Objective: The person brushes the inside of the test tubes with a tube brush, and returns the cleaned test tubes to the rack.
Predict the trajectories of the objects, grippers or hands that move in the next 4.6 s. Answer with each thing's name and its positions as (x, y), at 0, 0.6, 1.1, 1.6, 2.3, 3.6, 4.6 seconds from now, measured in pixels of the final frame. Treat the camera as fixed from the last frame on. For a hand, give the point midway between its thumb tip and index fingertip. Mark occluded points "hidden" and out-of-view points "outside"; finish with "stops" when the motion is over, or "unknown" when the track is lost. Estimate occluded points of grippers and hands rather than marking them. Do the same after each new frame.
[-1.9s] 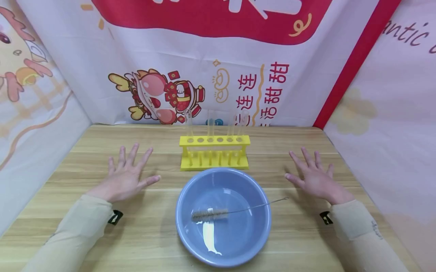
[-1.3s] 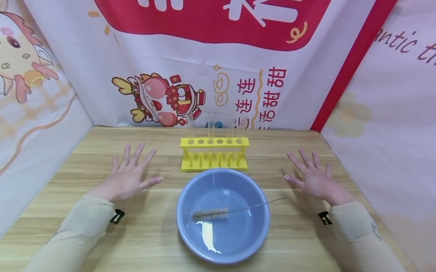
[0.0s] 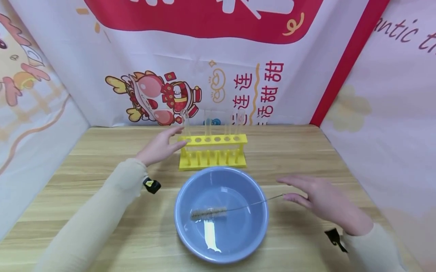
wire-handled tube brush: (234, 209) (234, 210) (243, 190) (266, 180) (260, 188) (238, 199) (224, 197)
clear glass test tube: (188, 137) (187, 136) (181, 114) (182, 156) (173, 175) (179, 189) (199, 191)
left hand: (182, 133) (187, 136) (184, 119) (175, 159) (169, 176) (173, 187) (199, 186)
right hand: (276, 188) (270, 203) (285, 190) (314, 187) (309, 195) (287, 205) (268, 206)

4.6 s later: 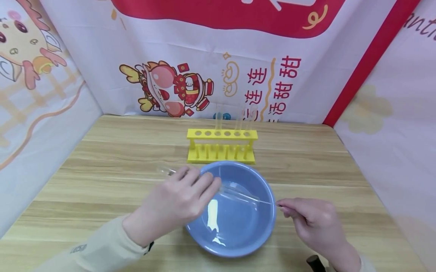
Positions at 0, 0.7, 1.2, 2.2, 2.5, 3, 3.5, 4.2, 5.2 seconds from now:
wire-handled tube brush: (232, 193) (226, 191) (229, 190) (223, 188) (226, 189) (231, 189) (236, 190) (239, 191) (242, 191)
clear glass test tube: (208, 186) (213, 187) (216, 188) (202, 181) (201, 180) (196, 176) (193, 174) (191, 174) (187, 173)
left hand: (208, 180) (213, 182) (216, 183) (199, 177) (199, 176) (193, 172) (191, 171) (185, 172) (182, 169)
right hand: (278, 206) (273, 199) (285, 200) (285, 204) (285, 204) (279, 206) (282, 205) (286, 207) (292, 207)

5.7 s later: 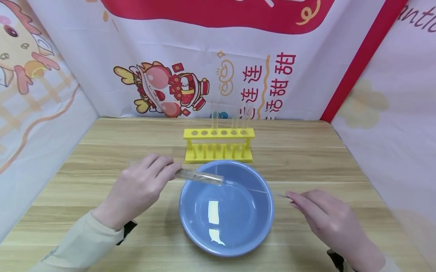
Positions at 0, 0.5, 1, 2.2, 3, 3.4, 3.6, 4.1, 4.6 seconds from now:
wire-handled tube brush: (237, 187) (237, 189) (221, 189) (209, 184) (213, 184) (213, 182) (215, 181) (221, 175) (224, 172)
clear glass test tube: (177, 172) (178, 176) (191, 180) (191, 182) (194, 182) (193, 182) (191, 182) (184, 175) (183, 170)
left hand: (176, 170) (178, 176) (189, 180) (188, 183) (188, 180) (187, 183) (186, 180) (179, 175) (177, 171)
right hand: (289, 199) (290, 197) (270, 196) (252, 182) (261, 181) (262, 181) (265, 179) (265, 176) (268, 178)

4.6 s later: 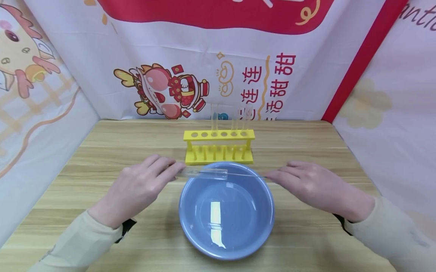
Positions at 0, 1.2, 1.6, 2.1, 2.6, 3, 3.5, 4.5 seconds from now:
wire-handled tube brush: (222, 174) (232, 178) (234, 178) (237, 179) (233, 178) (235, 182) (229, 186) (209, 186)
clear glass test tube: (181, 172) (176, 171) (175, 171) (176, 172) (176, 174) (175, 176) (179, 179) (192, 181)
left hand: (176, 173) (173, 171) (170, 170) (166, 171) (166, 170) (169, 172) (174, 174) (190, 177)
right hand: (267, 180) (282, 190) (286, 191) (290, 193) (288, 182) (294, 180) (286, 183) (257, 189)

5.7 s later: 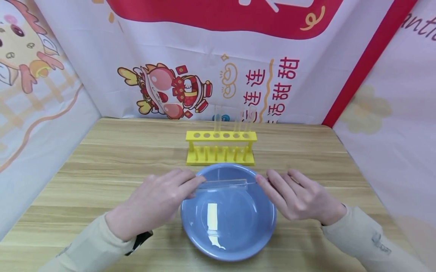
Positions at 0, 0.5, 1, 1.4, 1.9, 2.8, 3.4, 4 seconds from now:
wire-handled tube brush: (214, 186) (215, 181) (218, 178) (220, 177) (226, 178) (235, 180) (239, 182) (248, 190)
clear glass test tube: (200, 186) (199, 180) (192, 177) (188, 176) (187, 175) (180, 174) (180, 174) (173, 180)
left hand: (196, 189) (194, 184) (188, 177) (184, 176) (183, 175) (177, 174) (174, 174) (172, 177)
right hand: (261, 178) (262, 172) (265, 175) (271, 178) (284, 183) (294, 189) (296, 190) (300, 199)

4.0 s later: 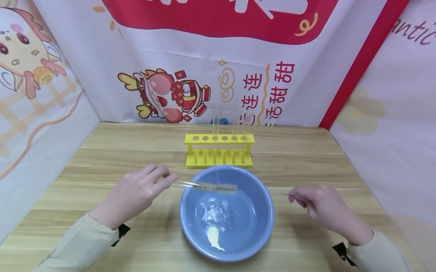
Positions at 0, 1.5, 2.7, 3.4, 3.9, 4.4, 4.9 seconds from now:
wire-handled tube brush: (245, 190) (272, 202) (266, 204) (264, 206) stops
clear glass test tube: (172, 181) (185, 175) (189, 106) (194, 124) (195, 133) stops
left hand: (171, 178) (183, 169) (193, 117) (196, 130) (197, 135) (193, 131) (205, 137)
right hand: (297, 199) (329, 210) (324, 212) (319, 212) stops

